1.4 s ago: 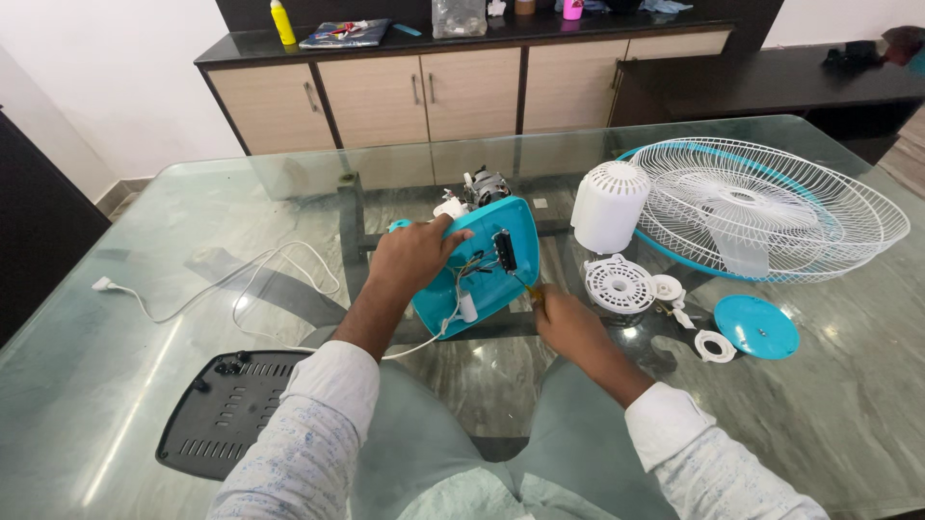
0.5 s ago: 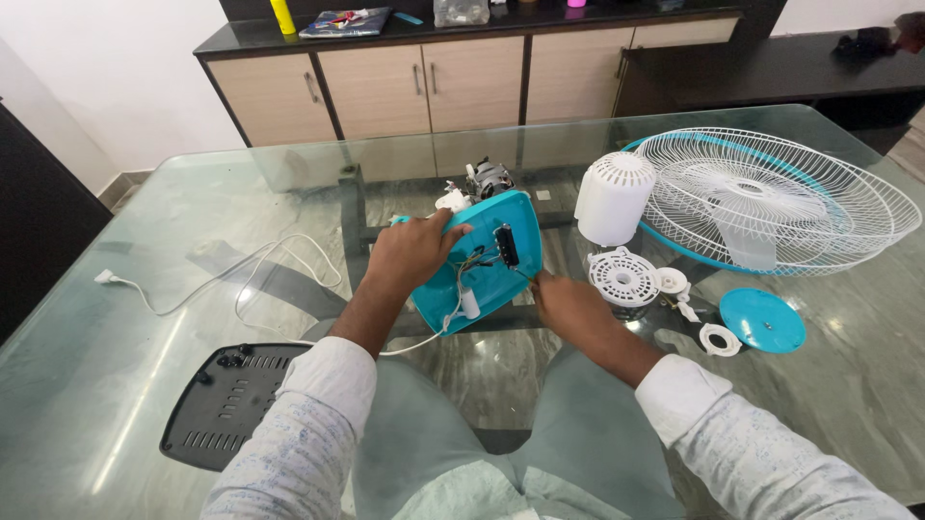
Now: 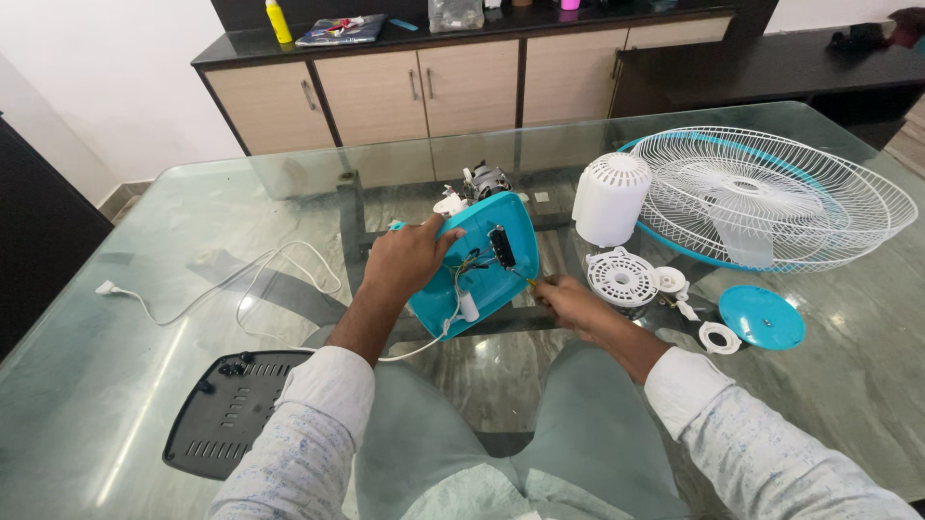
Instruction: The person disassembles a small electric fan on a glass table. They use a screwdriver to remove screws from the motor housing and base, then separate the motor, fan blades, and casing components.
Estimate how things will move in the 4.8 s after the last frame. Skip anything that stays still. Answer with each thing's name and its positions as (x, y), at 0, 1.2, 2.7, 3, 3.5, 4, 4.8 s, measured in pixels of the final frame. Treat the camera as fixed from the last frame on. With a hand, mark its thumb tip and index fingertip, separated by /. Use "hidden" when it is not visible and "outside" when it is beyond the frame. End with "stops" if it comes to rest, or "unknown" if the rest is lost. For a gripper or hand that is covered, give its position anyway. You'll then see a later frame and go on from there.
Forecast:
left hand: (460, 233)/(439, 222) (464, 232)/(437, 229) (476, 214)/(465, 213) (482, 218)/(469, 218) stops
right hand: (535, 288)/(536, 298) (526, 289)/(528, 289) (531, 307)/(524, 303) stops

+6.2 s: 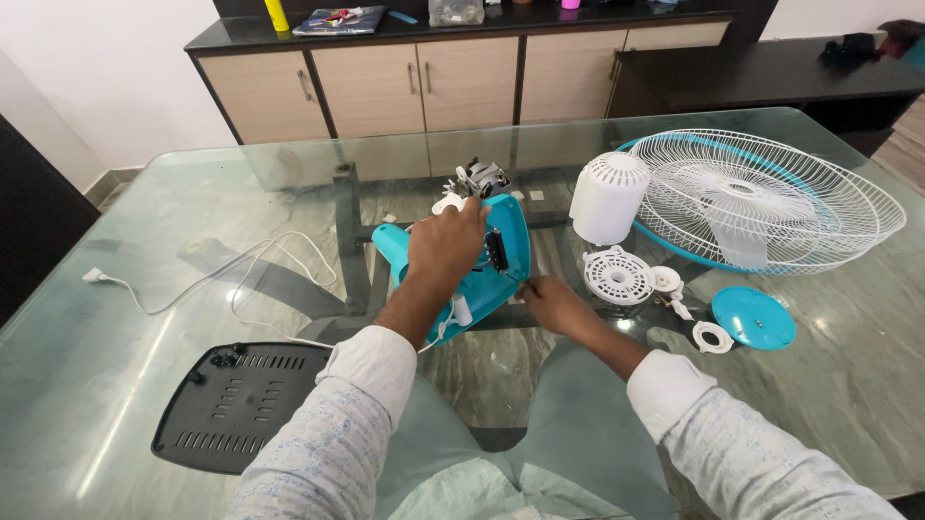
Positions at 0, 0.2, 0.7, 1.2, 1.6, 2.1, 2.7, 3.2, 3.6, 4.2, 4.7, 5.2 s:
right hand: (519, 286)/(518, 294) (525, 285)/(518, 294) (530, 296)/(534, 285) (523, 290)/(530, 296) (523, 282)/(526, 292) (523, 294)/(526, 288) (519, 285)/(522, 289) (519, 296)/(516, 277) (513, 282)/(506, 279) (516, 282)/(512, 281) (520, 289)/(522, 288) (511, 280)/(511, 288)

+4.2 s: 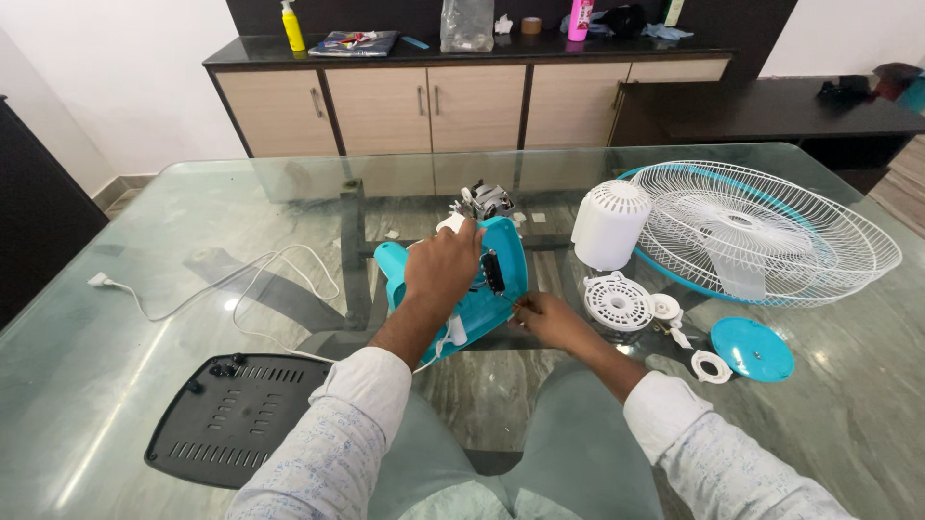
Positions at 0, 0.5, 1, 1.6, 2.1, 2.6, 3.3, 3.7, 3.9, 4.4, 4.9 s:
small yellow-handled screwdriver: (517, 306) (511, 303) (513, 308) (508, 301) (508, 306) (522, 325) (527, 309) (497, 323) (470, 340) (442, 361) (455, 356)
left hand: (480, 233)/(462, 236) (482, 235)/(463, 237) (477, 234)/(460, 234) (475, 233)/(459, 232) (476, 234)/(459, 233) (476, 237)/(458, 240) (514, 247)/(508, 228) (380, 260)/(373, 250) (294, 325)/(290, 313) (310, 412)/(317, 399) (318, 404)/(321, 397)
right hand: (518, 307)/(513, 306) (521, 314)/(523, 313) (512, 305)/(513, 312) (518, 324)/(520, 306) (513, 299)/(507, 308) (510, 312)/(513, 317) (519, 310)/(526, 330) (478, 328)/(490, 344) (449, 346)/(465, 358) (422, 371)/(439, 379) (434, 366)/(452, 373)

